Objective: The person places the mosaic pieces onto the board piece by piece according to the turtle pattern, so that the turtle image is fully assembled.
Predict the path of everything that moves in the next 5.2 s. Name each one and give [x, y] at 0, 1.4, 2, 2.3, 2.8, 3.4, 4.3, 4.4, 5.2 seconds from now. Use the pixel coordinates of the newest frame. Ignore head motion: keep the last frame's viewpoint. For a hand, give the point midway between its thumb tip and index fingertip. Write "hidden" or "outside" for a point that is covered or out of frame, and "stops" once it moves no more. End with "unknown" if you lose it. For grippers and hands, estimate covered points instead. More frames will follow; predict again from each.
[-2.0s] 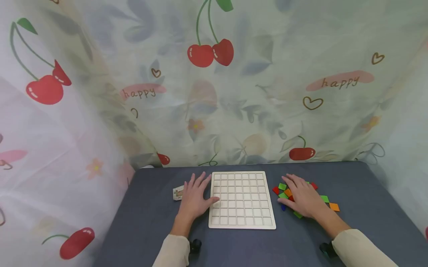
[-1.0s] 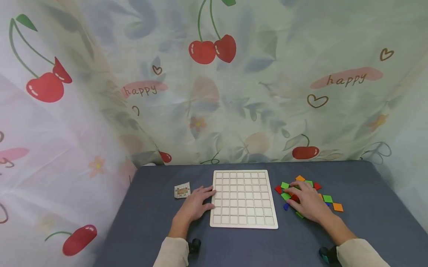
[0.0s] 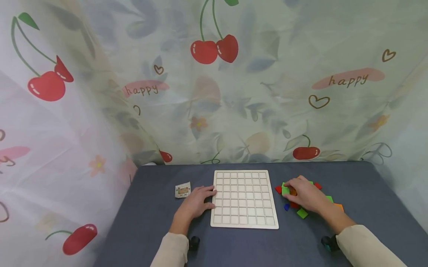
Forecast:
green square tile: [286, 191] [251, 176] [234, 178] [227, 180] [220, 184] [218, 186] stops
right hand: [281, 190] [249, 177] [232, 178] [225, 180] [217, 184] [216, 185] [221, 179] [223, 178] [245, 177]

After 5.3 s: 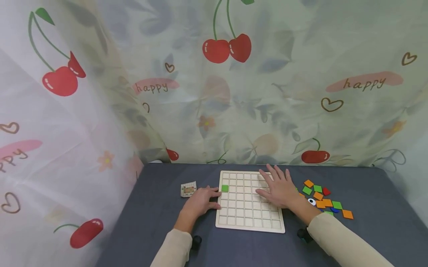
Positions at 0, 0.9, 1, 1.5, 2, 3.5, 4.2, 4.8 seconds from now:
green square tile: [293, 189] [293, 189] [293, 189] [293, 189] [293, 185] [248, 177] [234, 185] [232, 188]
right hand: [257, 178] [285, 184] [287, 184] [290, 187] [290, 185] [247, 177] [233, 184] [231, 186]

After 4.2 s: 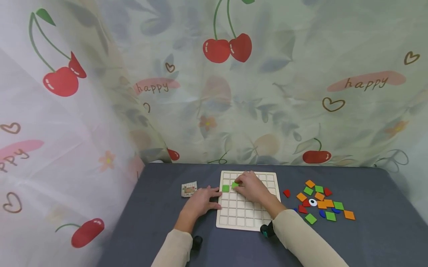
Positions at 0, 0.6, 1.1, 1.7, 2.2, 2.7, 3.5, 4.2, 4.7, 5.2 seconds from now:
right hand: [234, 184] [231, 186] [232, 184] [236, 181] [249, 182] unknown

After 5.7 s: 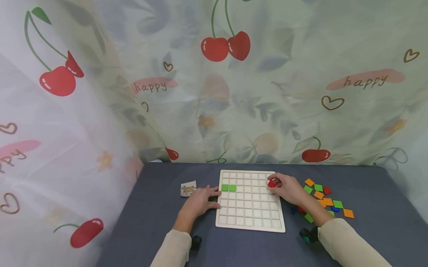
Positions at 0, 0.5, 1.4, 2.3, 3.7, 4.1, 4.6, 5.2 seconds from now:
red quarter-circle tile: [272, 184] [263, 180] [240, 178] [233, 180] stops
right hand: [266, 183] [259, 178] [237, 176] [231, 177] [243, 176] [256, 181] [274, 186] [294, 193]

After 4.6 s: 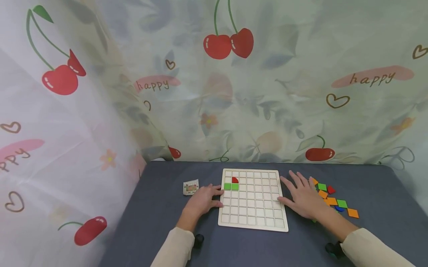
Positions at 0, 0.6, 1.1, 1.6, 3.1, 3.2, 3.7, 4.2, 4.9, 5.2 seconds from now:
orange square tile: [304, 194] [304, 194] [303, 195] [296, 190] [251, 185] [248, 186] [237, 191] [234, 192] stops
right hand: [277, 186] [298, 192] [298, 194] [292, 189] [247, 184] [244, 185] [235, 190] [232, 191] [233, 191] [236, 185]

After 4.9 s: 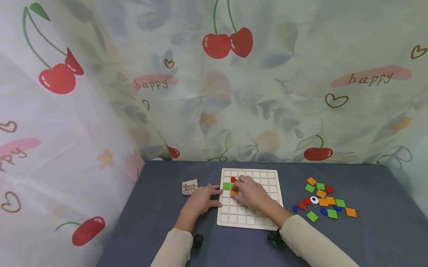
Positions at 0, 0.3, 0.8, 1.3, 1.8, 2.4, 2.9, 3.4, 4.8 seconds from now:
red quarter-circle tile: [302, 205] [302, 205] [302, 205] [302, 205] [302, 205] [302, 205] [303, 203] [302, 196] [253, 194]
right hand: [232, 190] [235, 184] [248, 186] [265, 190] [283, 193] [295, 198] [297, 202] [293, 194] [250, 194]

